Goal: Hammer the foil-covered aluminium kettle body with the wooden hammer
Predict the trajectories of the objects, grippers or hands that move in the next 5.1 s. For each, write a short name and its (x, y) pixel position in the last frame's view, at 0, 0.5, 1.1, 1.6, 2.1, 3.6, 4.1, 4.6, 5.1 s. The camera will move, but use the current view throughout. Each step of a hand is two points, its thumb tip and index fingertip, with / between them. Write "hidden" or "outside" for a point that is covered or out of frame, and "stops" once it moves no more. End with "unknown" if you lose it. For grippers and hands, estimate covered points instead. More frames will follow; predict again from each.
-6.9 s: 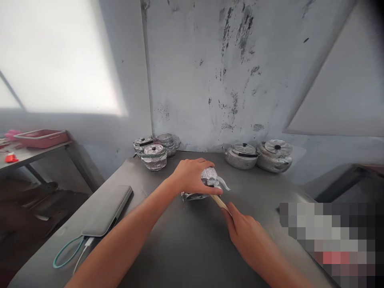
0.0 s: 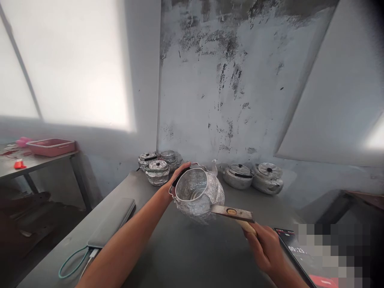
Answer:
foil-covered aluminium kettle: (199, 193) (201, 199) (203, 208) (202, 212) (201, 218) (195, 200) (193, 197) (196, 197) (197, 200)
wooden-handled hammer: (246, 226) (244, 247) (223, 275) (213, 287) (207, 279) (217, 228) (217, 228) (215, 230) (216, 233)
left hand: (187, 180)/(193, 167) (195, 171)/(204, 182) (206, 177)/(210, 190) (207, 182)/(211, 195) (210, 190)/(210, 202) (214, 205)/(207, 186) (213, 198)/(206, 184) (217, 203)/(205, 183) (220, 208)/(207, 185)
right hand: (245, 230)/(248, 241) (245, 246)/(243, 239) (234, 264)/(219, 234) (229, 272)/(212, 244) (224, 276)/(211, 255) (221, 232)/(220, 243) (218, 232)/(222, 246) (215, 233)/(219, 245) (214, 233)/(219, 248)

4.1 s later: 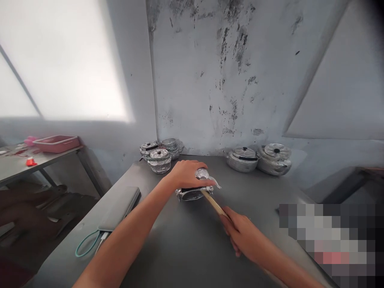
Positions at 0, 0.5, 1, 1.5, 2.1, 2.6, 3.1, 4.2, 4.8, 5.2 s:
left hand: (215, 183)/(209, 170) (219, 188)/(208, 169) (223, 193)/(210, 171) (221, 190)/(210, 170) (220, 188)/(209, 170) (219, 187)/(208, 169) (220, 192)/(209, 170) (209, 195)/(203, 169) (211, 190)/(203, 169) (218, 191)/(209, 170)
right hand: (221, 215)/(225, 227) (219, 216)/(222, 227) (218, 216)/(222, 229) (219, 216)/(212, 221) (219, 218)/(212, 205) stops

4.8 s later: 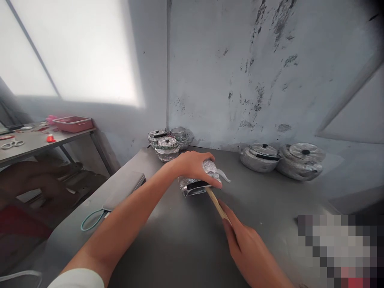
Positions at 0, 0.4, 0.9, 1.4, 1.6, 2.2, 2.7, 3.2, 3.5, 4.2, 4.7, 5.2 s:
left hand: (222, 188)/(214, 163) (230, 189)/(221, 165) stops
right hand: (224, 219)/(218, 203) (225, 220)/(218, 204) (226, 221)/(218, 202) (226, 220)/(219, 202) (226, 219)/(219, 203) (225, 220)/(216, 203) (225, 220)/(217, 203) (226, 220)/(218, 202) (227, 218)/(220, 201) (226, 218)/(219, 202) (227, 220)/(219, 204) (226, 219)/(221, 225)

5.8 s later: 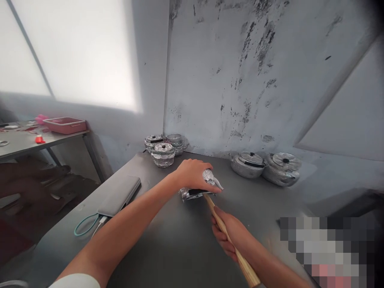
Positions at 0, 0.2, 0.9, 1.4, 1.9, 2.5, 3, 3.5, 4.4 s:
wooden-handled hammer: (221, 226) (219, 224) (217, 221) (216, 222) (217, 222) (217, 220) stops
right hand: (211, 206)/(210, 222) (212, 208)/(212, 225) (209, 211)/(214, 230) (210, 212)/(213, 231) (212, 212)/(215, 230) (211, 210)/(216, 229) (211, 213)/(206, 221) (216, 216)/(208, 202) (215, 216)/(207, 205)

